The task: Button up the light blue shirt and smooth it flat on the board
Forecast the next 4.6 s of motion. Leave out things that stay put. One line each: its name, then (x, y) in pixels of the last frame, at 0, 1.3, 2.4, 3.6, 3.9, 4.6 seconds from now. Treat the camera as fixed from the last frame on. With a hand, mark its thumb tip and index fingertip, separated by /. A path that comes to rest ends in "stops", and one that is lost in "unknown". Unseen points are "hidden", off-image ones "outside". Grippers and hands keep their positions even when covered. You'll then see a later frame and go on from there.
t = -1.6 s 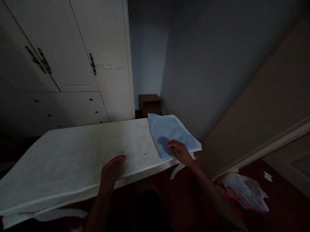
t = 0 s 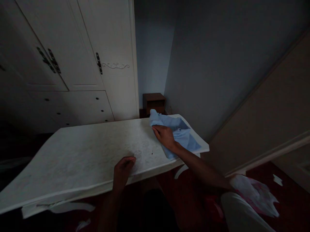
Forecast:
light blue button-up shirt: (175, 133) (46, 129) (72, 152) (105, 158) (94, 162) (99, 162)
left hand: (135, 160)/(133, 160) (16, 64)/(24, 72) outside (68, 138)/(62, 133) (77, 176)/(73, 169) (17, 198)/(13, 189)
right hand: (153, 129)/(151, 130) (134, 195)/(123, 194) (117, 130)/(120, 127) (111, 136)/(109, 123) (112, 176)/(97, 165) (148, 126)/(150, 123)

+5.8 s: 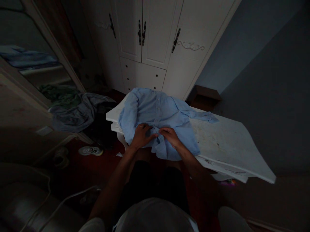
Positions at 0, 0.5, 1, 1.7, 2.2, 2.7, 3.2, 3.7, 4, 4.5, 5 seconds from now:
left hand: (156, 135)/(153, 128) (156, 131)/(157, 131) (155, 130)/(158, 131) (160, 134)/(159, 129) (158, 132)/(158, 131) (157, 130)/(158, 131) (157, 130)/(158, 131) (156, 130)/(157, 131) (156, 129)/(157, 131) (156, 130)/(155, 125) (156, 129)/(156, 127)

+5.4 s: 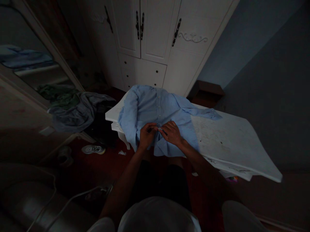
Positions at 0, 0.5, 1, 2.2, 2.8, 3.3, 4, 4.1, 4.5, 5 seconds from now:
left hand: (157, 128)/(156, 125) (148, 128)/(147, 125) (159, 128)/(160, 122) (161, 127)/(160, 120) (159, 125)/(158, 123) (159, 125)/(159, 123) (157, 125)/(157, 127) (157, 125)/(157, 126) (161, 125)/(158, 125) (160, 126)/(159, 126)
right hand: (159, 131)/(160, 132) (171, 126)/(170, 127) (163, 128)/(161, 122) (164, 125)/(162, 123) (162, 125)/(158, 120) (163, 125)/(159, 123) (162, 125)/(162, 122) (162, 125)/(161, 122) (162, 123)/(162, 120) (163, 124)/(160, 123)

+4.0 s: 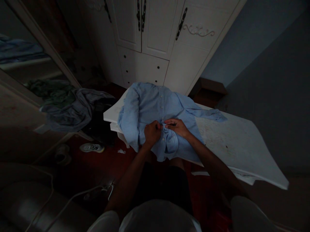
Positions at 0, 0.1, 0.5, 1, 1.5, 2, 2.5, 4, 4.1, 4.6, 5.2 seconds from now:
left hand: (160, 126)/(159, 129) (159, 127)/(160, 128) (163, 127)/(161, 127) (163, 128)/(161, 128) (162, 127)/(160, 128) (161, 127)/(160, 129) (160, 126)/(158, 128) (159, 125)/(155, 125) (159, 125)/(155, 125) (158, 125)/(154, 126) (156, 123)/(149, 124)

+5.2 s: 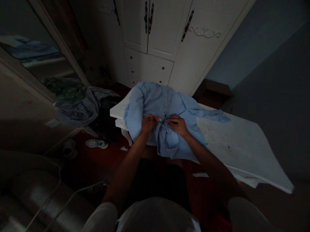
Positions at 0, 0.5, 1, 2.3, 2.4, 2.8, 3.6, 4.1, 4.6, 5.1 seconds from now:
left hand: (159, 120)/(153, 121) (155, 122)/(151, 122) (161, 121)/(163, 112) (165, 118)/(165, 110) (165, 118)/(165, 110) (165, 117)/(165, 110) (163, 118)/(164, 114) stops
right hand: (166, 122)/(165, 123) (179, 122)/(178, 123) (164, 118)/(162, 113) (167, 118)/(164, 115) (167, 118)/(164, 115) (168, 116)/(167, 113) (168, 115)/(168, 114) (167, 117)/(164, 115) (169, 117)/(167, 117) (168, 117)/(167, 117)

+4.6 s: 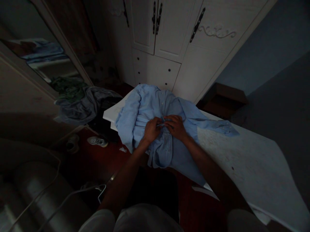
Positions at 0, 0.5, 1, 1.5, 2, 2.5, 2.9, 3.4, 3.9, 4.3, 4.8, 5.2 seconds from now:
left hand: (161, 127)/(162, 122) (161, 127)/(160, 122) (161, 126)/(159, 122) (159, 125)/(158, 122) (161, 122)/(155, 121) (154, 120)/(147, 119) (153, 118)/(152, 118) (165, 117)/(164, 112) (162, 119)/(162, 119) (162, 117)/(164, 116) stops
right hand: (164, 125)/(163, 124) (162, 126)/(163, 125) (163, 123)/(163, 124) (163, 123)/(163, 124) (162, 122)/(162, 123) (169, 120)/(169, 120) (175, 120)/(175, 121) (176, 119)/(175, 121) (161, 119)/(164, 115) (168, 116)/(165, 116) (162, 117)/(162, 116) (165, 118)/(164, 120)

